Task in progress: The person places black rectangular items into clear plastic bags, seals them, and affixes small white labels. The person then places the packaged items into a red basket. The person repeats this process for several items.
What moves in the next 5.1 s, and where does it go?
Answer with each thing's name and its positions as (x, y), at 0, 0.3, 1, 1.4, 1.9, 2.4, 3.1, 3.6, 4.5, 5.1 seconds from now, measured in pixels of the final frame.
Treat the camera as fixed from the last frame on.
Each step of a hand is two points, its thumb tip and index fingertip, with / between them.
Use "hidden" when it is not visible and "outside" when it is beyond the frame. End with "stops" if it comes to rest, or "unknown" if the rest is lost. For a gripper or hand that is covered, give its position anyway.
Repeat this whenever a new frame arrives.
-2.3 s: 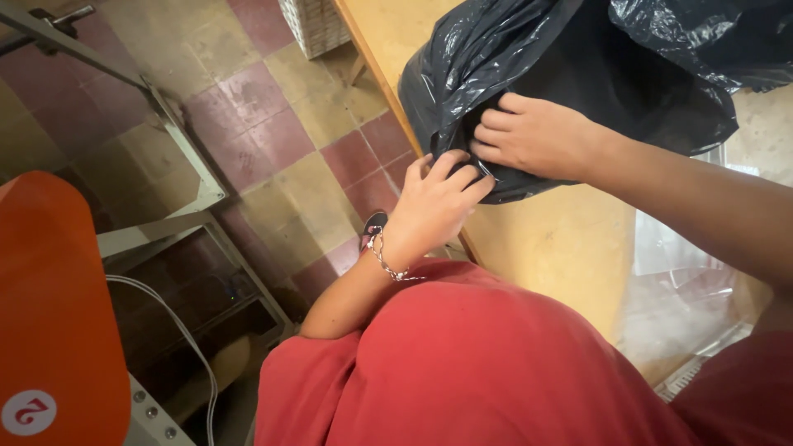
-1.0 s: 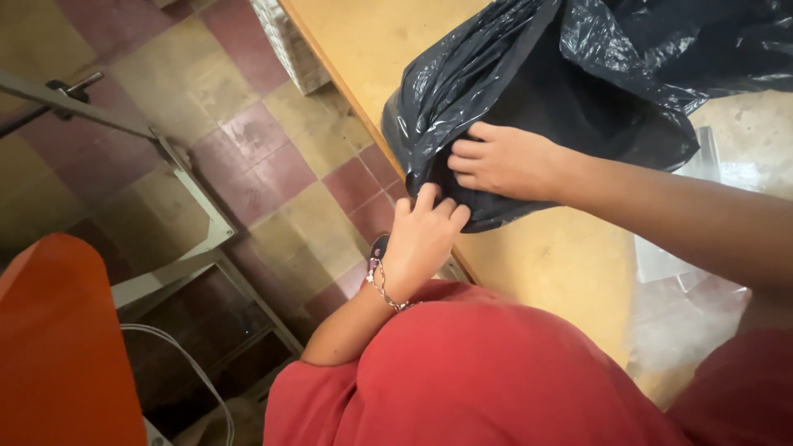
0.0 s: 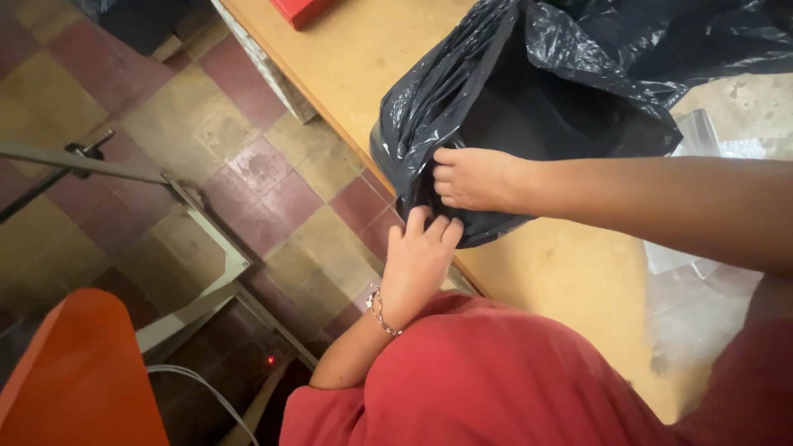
stack of folded black bags: hidden (439, 177) (644, 105) (730, 196) (615, 308) (580, 286) (571, 292) stops
clear plastic bag: hidden hidden hidden hidden hidden hidden hidden (677, 193) (714, 173) outside
stack of clear plastic bags: (694, 149) (694, 149) (694, 149) (694, 149) (694, 149) (694, 149) (694, 149) (694, 149) (772, 221) outside
large black garbage bag: (520, 118) (528, 106) (469, 94) (447, 40) stops
left hand: (446, 237)/(455, 225) (449, 237)/(459, 222) (562, 260)/(517, 165) (659, 252)/(635, 174) (648, 305)/(643, 271) (650, 253)/(670, 230) (597, 244)/(597, 213) (644, 232)/(644, 228) (705, 220)/(695, 219) outside
right hand: (454, 196)/(454, 193) (445, 190)/(450, 189) (633, 81)/(651, 101) outside (695, 312)/(688, 304) (609, 345)/(602, 348) (642, 312)/(642, 308) (661, 241)/(664, 243) (655, 233)/(678, 232) (702, 268)/(707, 278)

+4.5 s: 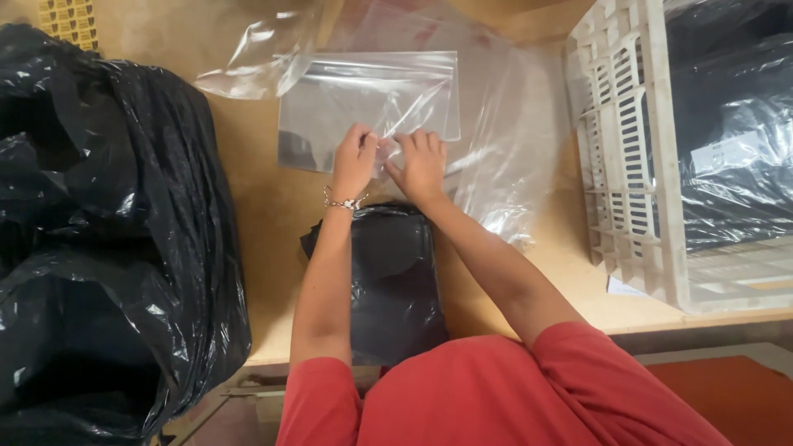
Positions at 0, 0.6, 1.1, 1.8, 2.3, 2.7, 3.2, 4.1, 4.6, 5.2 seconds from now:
clear plastic bag: (335, 93) (325, 116) (296, 194) (345, 283) (273, 355) (240, 393) (283, 299) (313, 244) (352, 262) (338, 164)
stack of clear plastic bags: (368, 111) (446, 123) (411, 111) stops
left hand: (373, 135)/(374, 137) (302, 122)/(293, 108) outside/(61, 308) (340, 268)/(315, 247) (229, 301)/(222, 303) (94, 339)/(118, 361) (247, 417)/(255, 419) (221, 287)/(206, 325) (250, 313)/(241, 323) (304, 237)/(307, 237)
right hand: (386, 163)/(397, 142) (446, 143)/(477, 127) (451, 138)/(465, 122) (386, 221)/(399, 227) (304, 311)/(309, 306) (261, 330)/(293, 321) (380, 154)/(384, 189) (445, 191)/(430, 183) (449, 228)/(470, 234) (409, 218)/(408, 214)

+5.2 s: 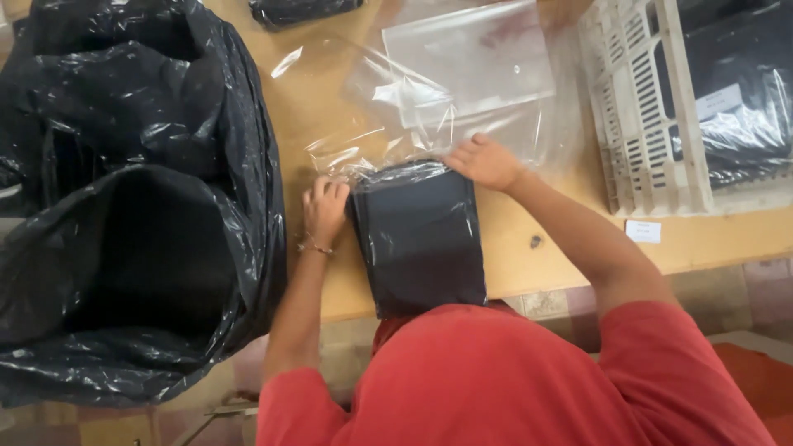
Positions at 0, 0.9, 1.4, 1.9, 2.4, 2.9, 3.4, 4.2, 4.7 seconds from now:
clear plastic bag: (384, 118) (379, 144) (387, 152) (385, 157) (391, 172) (393, 170) (395, 176) (402, 198) (399, 202)
left hand: (342, 195)/(345, 194) (345, 209)/(350, 201) (341, 204)/(342, 211) (363, 206)/(352, 211) (358, 224)/(348, 234) (395, 180)/(378, 190) (419, 166)/(411, 174) (341, 231)/(342, 231) (354, 275)/(353, 270)
right hand: (451, 163)/(450, 161) (429, 163)/(428, 172) (450, 168)/(458, 173) (460, 174)/(454, 194) (450, 197)/(465, 205) (449, 212)/(454, 195) (436, 183)/(467, 184) (471, 195)/(478, 193) (479, 244)/(468, 237)

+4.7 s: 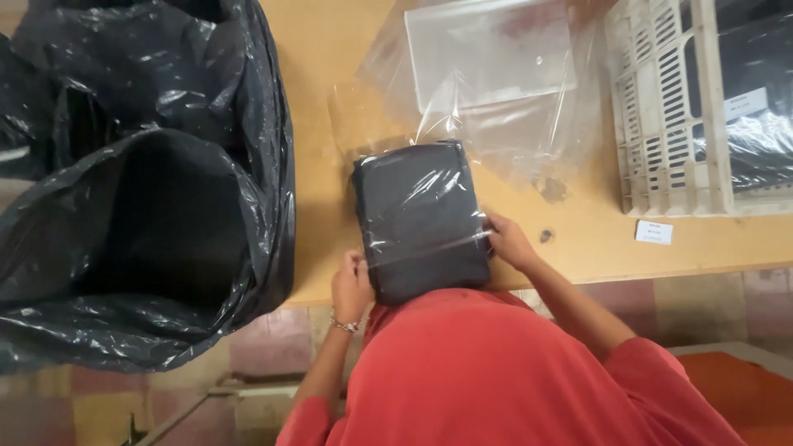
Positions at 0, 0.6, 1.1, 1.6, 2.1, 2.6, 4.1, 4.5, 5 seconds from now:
stack of folded black bags: (419, 223) (415, 190) (400, 189) (411, 197) (410, 193) (408, 195) (399, 184) (392, 192) (392, 192)
clear plastic bag: (411, 192) (411, 193) (416, 201) (425, 214) (433, 211) (439, 214) (439, 207) (455, 210) (433, 207)
left hand: (363, 263)/(361, 258) (230, 161)/(219, 143) (347, 292)/(352, 275) (427, 321)/(411, 311) (449, 260)/(448, 262) (457, 256)/(452, 244) (453, 245)/(448, 228) (473, 267)/(462, 267) (465, 279)/(454, 282)
right hand: (490, 240)/(478, 232) (595, 73)/(623, 101) (532, 154)/(529, 165) (517, 211)/(513, 221) (504, 226)/(520, 230) (490, 253)/(476, 243) (512, 258)/(507, 240) (653, 235)/(673, 222) (648, 231)/(653, 225)

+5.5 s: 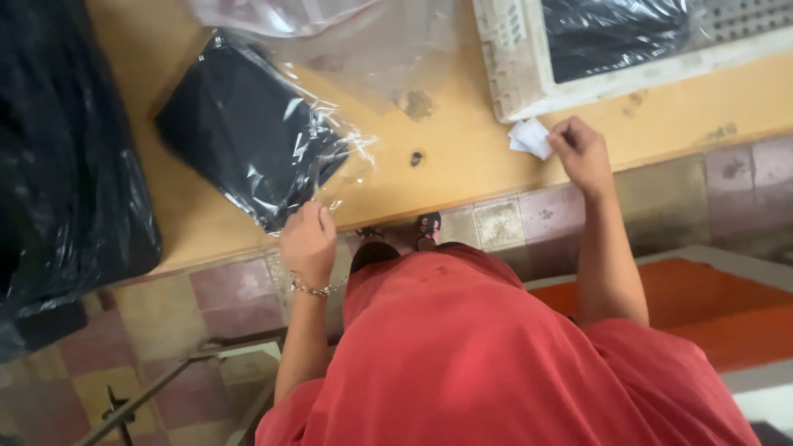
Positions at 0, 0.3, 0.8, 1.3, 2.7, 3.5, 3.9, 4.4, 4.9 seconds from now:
stack of folded black bags: (252, 128) (252, 128) (252, 128) (256, 138) outside outside outside outside hidden
clear plastic bag: (269, 139) (255, 157) (250, 159) (268, 159) outside outside outside outside hidden
small white label: (534, 138) (340, 211) (209, 117) (209, 116) outside outside outside outside hidden
left hand: (321, 208)/(319, 216) (326, 226)/(317, 226) (325, 259)/(319, 259) (242, 197)/(265, 216) outside outside outside outside (333, 231)/(345, 226)
right hand: (551, 136)/(551, 134) (348, 201)/(338, 196) (289, 157)/(271, 129) (281, 115)/(322, 120) outside outside outside outside (175, 104)/(185, 102)

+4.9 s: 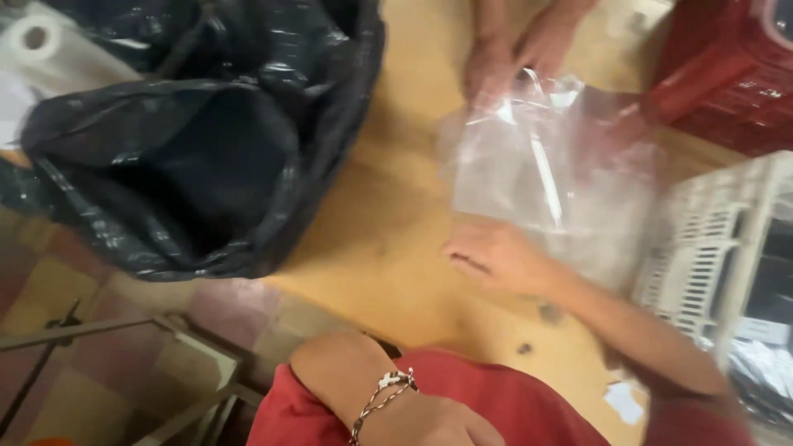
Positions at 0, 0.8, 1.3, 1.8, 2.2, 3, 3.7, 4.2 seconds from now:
large black garbage bag: (192, 149) (321, 167) (318, 180) (305, 183) (297, 184) (289, 177) (285, 175) (279, 170)
left hand: (445, 387)/(449, 382) (235, 139)/(229, 124) (240, 145)/(231, 124) (249, 158)/(243, 133) (242, 166)/(239, 138) (260, 156)/(261, 125) (269, 144)/(274, 110) (257, 157)/(267, 122)
right hand: (448, 260)/(450, 258) (265, 155)/(284, 137) (259, 147)/(286, 146) (294, 163)/(297, 156) (290, 154)/(291, 154) (301, 154)/(312, 165) (285, 149)/(303, 159) (279, 144)/(294, 150)

